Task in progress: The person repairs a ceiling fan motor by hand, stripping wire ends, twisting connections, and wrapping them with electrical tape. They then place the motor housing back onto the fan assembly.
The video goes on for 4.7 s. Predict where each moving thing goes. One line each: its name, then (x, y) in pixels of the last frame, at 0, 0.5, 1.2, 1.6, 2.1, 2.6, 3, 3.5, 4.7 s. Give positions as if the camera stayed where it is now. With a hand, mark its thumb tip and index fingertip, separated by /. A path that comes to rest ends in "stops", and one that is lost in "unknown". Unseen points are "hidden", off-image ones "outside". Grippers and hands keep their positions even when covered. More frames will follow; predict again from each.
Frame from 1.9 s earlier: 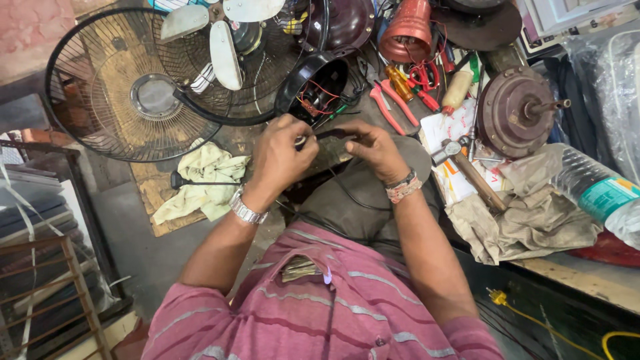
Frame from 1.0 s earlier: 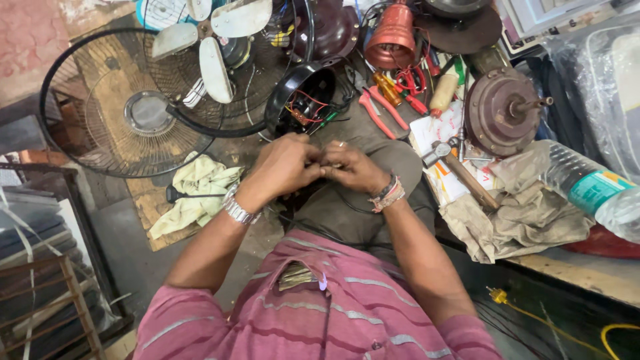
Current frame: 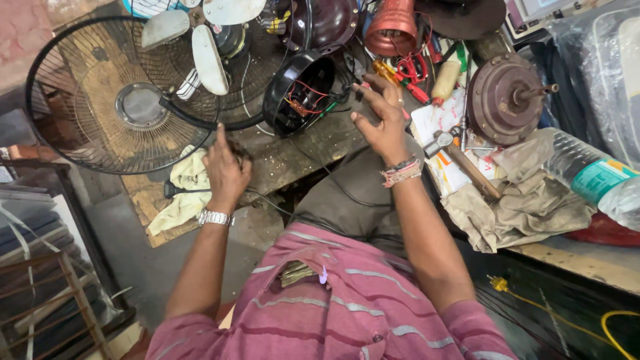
strip of black electrical tape: (359, 94) (374, 80) (363, 85) (355, 104) (350, 100) (344, 102) (347, 105) hidden hidden
left hand: (247, 159)/(218, 126) (333, 150)/(331, 131) (334, 112)/(336, 108) (337, 111)/(339, 110) (338, 111)/(341, 110) (336, 111)/(337, 113) (335, 112)/(336, 116) (335, 118)/(336, 119) (338, 118)/(337, 119)
right hand: (356, 115)/(357, 84) (357, 112)/(381, 67) (353, 108)/(361, 82) (376, 96)/(354, 96) (352, 111)/(351, 89) (343, 116)/(348, 91) (360, 100)/(363, 95) (341, 124)/(347, 120) (345, 120)/(346, 119)

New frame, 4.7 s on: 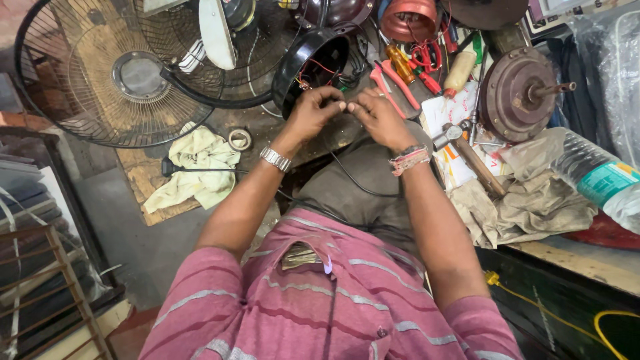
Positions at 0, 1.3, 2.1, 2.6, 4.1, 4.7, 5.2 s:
left hand: (343, 105)/(342, 106) (341, 103)/(341, 101) (324, 132)/(318, 112) (288, 122)/(283, 109) (290, 99)/(289, 86) stops
right hand: (350, 108)/(351, 106) (349, 112)/(353, 105) (355, 101)/(357, 88) (350, 84)/(352, 72) (327, 69)/(320, 71) (326, 86)/(327, 75) (315, 89)/(316, 89)

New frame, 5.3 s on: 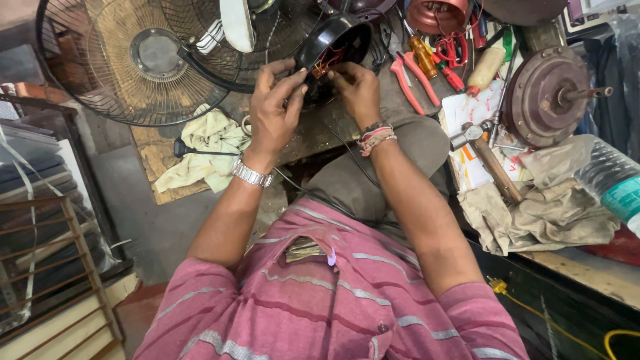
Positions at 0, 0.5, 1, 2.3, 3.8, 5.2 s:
white fan blades: (235, 17) (235, 17) (235, 17) (235, 17) (235, 17) outside
left hand: (303, 87)/(303, 71) (303, 88)/(303, 71) (301, 88)/(300, 71) (299, 87)/(299, 71) (283, 90)/(280, 92) (244, 28)/(245, 27)
right hand: (331, 73)/(332, 71) (325, 77)/(332, 78) (323, 82)/(327, 72) (317, 81)/(319, 67) (368, 57)/(369, 59) (370, 59)/(372, 60)

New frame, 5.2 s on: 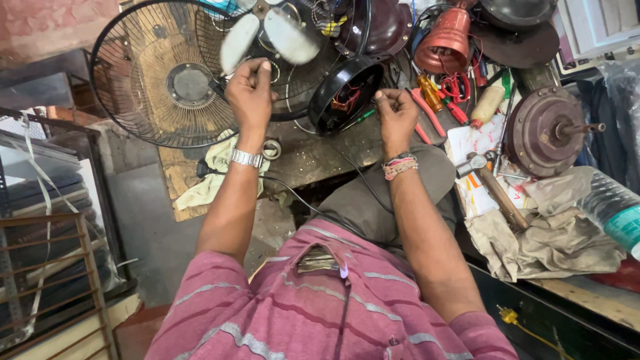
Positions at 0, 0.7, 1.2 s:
left hand: (265, 63)/(267, 63) (244, 41)/(249, 43) outside

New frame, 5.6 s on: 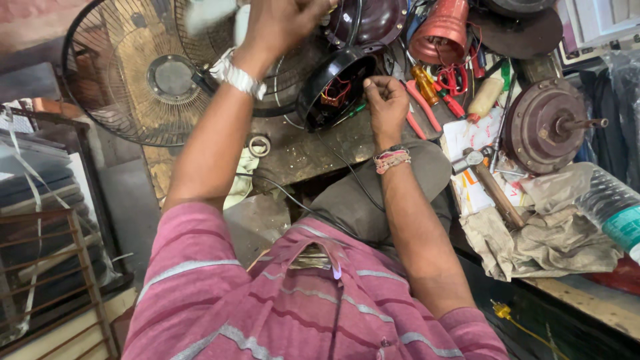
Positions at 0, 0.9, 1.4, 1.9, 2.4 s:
white fan blades: (232, 14) (244, 44) stops
left hand: (329, 8)/(318, 17) (312, 101)/(298, 74) (311, 103)/(297, 73) (134, 98)/(76, 128) (129, 116)/(106, 107)

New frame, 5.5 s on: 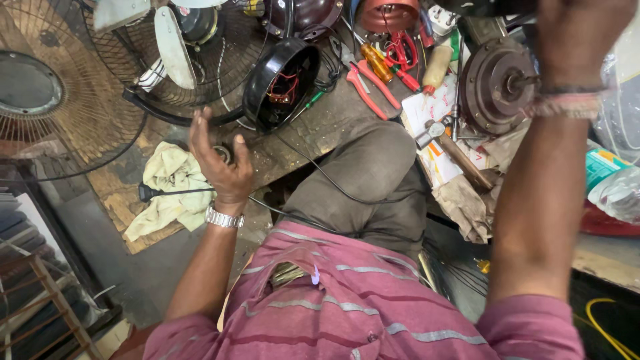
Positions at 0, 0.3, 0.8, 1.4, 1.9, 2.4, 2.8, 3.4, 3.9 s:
flat black round cover plate: (485, 5) (412, 36) (359, 48) (400, 44) (388, 51) (305, 114) (287, 133) (267, 152) (276, 152)
black power cord with plug: (338, 187) (338, 187) (338, 187) (321, 188) (277, 219) stops
small green screwdriver: (312, 101) (312, 101) (312, 101) (312, 101) (312, 101) (312, 101) (312, 101) (321, 108) (327, 112)
left hand: (236, 136)/(200, 117) (231, 128)/(205, 107) (239, 112)/(225, 94) (271, 143)/(269, 142) (239, 132)/(226, 121) (269, 148)/(262, 138) (249, 156)/(242, 151) (239, 166)/(243, 154) (248, 164)/(252, 155)
right hand: outside (477, 39)/(483, 34) (423, 40)/(427, 37) (397, 67)/(393, 61) (395, 69)/(392, 68) (337, 93)/(337, 85) (319, 124)/(323, 123) (338, 97)/(334, 89) (348, 108)/(347, 103)

